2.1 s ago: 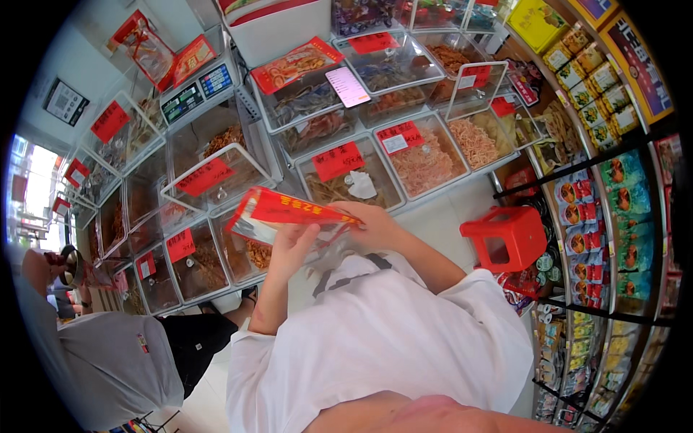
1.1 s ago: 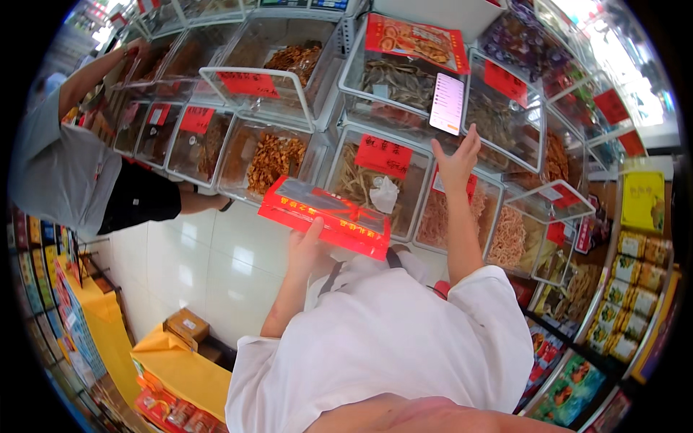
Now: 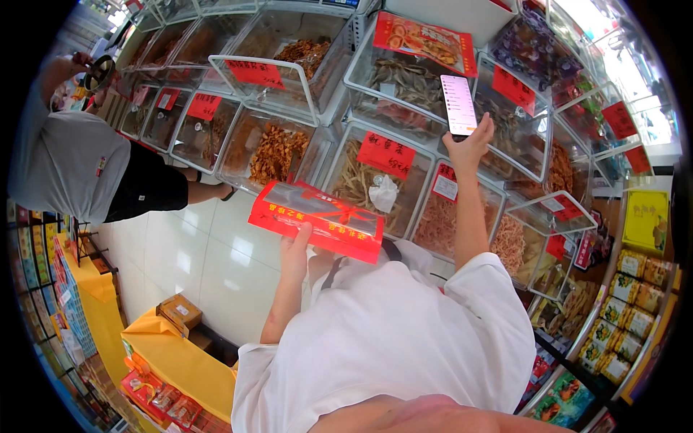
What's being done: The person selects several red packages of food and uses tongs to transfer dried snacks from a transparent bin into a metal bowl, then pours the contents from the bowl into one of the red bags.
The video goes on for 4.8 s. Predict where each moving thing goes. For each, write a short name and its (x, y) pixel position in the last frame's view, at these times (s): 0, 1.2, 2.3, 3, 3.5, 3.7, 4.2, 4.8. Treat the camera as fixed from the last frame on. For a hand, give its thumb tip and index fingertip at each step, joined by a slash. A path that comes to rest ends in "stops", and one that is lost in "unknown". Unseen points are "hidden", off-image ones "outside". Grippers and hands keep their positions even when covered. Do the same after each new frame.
empty red and clear snack bag: (317, 221) (328, 225) (325, 231) (316, 234) (311, 225) (307, 233) (292, 238) (299, 240)
smartphone with lit screen: (458, 105) (484, 121) stops
left hand: (305, 225)/(307, 216) (318, 227)/(320, 218) (312, 233)/(315, 223) (301, 236)/(303, 225) (316, 225)/(321, 220) (316, 235)/(318, 223) (281, 244)/(283, 240) (312, 237)/(303, 231)
right hand: (450, 132)/(488, 115) (466, 139)/(505, 136) (500, 134)/(499, 123) (507, 144)/(495, 145) (337, 246)/(323, 218) (343, 243)/(329, 212) (483, 157)/(495, 143) (384, 212)/(380, 195)

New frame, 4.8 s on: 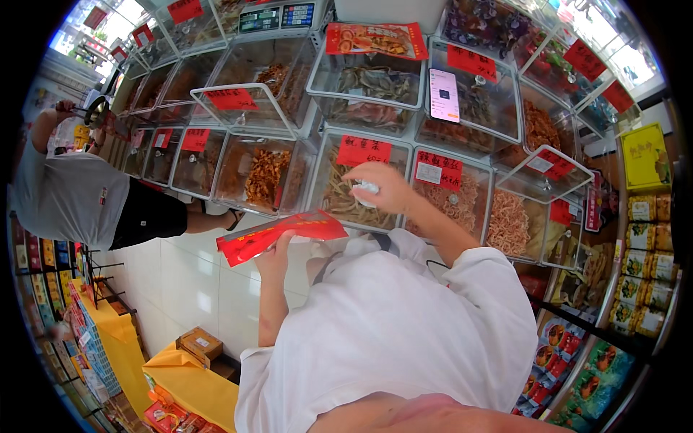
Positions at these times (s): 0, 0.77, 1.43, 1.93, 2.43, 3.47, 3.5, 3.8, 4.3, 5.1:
empty red and clear snack bag: (281, 235) (248, 249) (249, 259) (254, 241) (333, 192) (407, 187) (410, 189) (412, 190) stops
left hand: (292, 230)/(285, 227) (298, 236)/(294, 235) (300, 227)/(296, 234) (298, 214)/(297, 220) (404, 224)/(389, 227) (440, 237)/(426, 229) (439, 238)/(425, 230) (419, 223)/(412, 220) (377, 196)/(377, 194) (282, 193)/(286, 195)
right hand: (354, 195)/(348, 180) (302, 233)/(279, 228) (302, 208)/(287, 201) (317, 228)/(303, 225) (400, 193)/(394, 184) (443, 198)/(438, 192) (444, 200)/(439, 195) (438, 212)/(433, 208) (460, 234)/(456, 230) (435, 208)/(434, 206)

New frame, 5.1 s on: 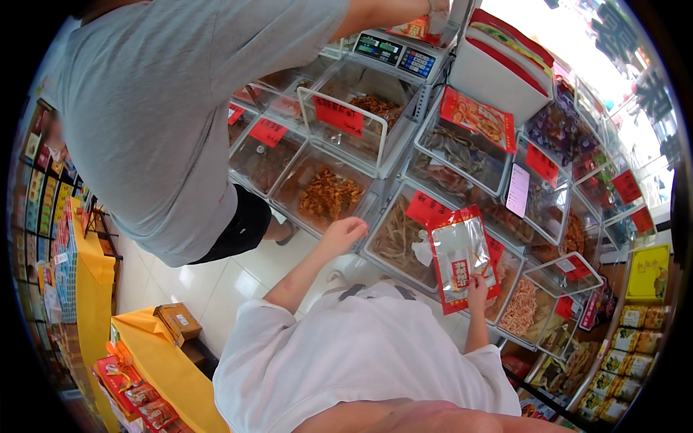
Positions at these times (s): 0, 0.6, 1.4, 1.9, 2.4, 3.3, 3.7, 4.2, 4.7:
left hand: (364, 227)/(365, 230) (344, 220)/(348, 223) (313, 230)/(317, 234) (307, 230)/(312, 234) (242, 254)/(249, 256) (253, 234)/(259, 236) (254, 235)/(260, 237) (228, 213)/(235, 213) (213, 191)/(218, 195)
right hand: (471, 279)/(471, 276) (460, 246)/(459, 242) (445, 189)/(447, 183) (438, 133)/(435, 140) (343, 159)/(338, 150) (403, 141)/(401, 132) (407, 180)/(400, 181) (372, 99)/(371, 86) outside

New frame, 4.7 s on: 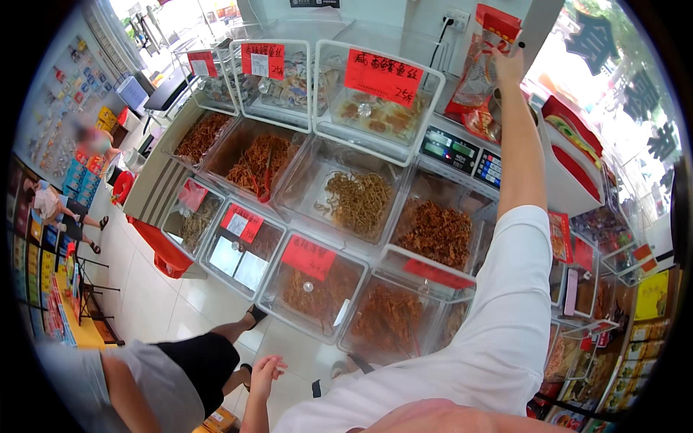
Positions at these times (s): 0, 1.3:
filled red and clear snack bag: (483, 63) (366, 264)
left hand: (275, 359)/(281, 359) (351, 380)/(310, 284)
right hand: (492, 47)/(506, 46) (356, 262)/(417, 242)

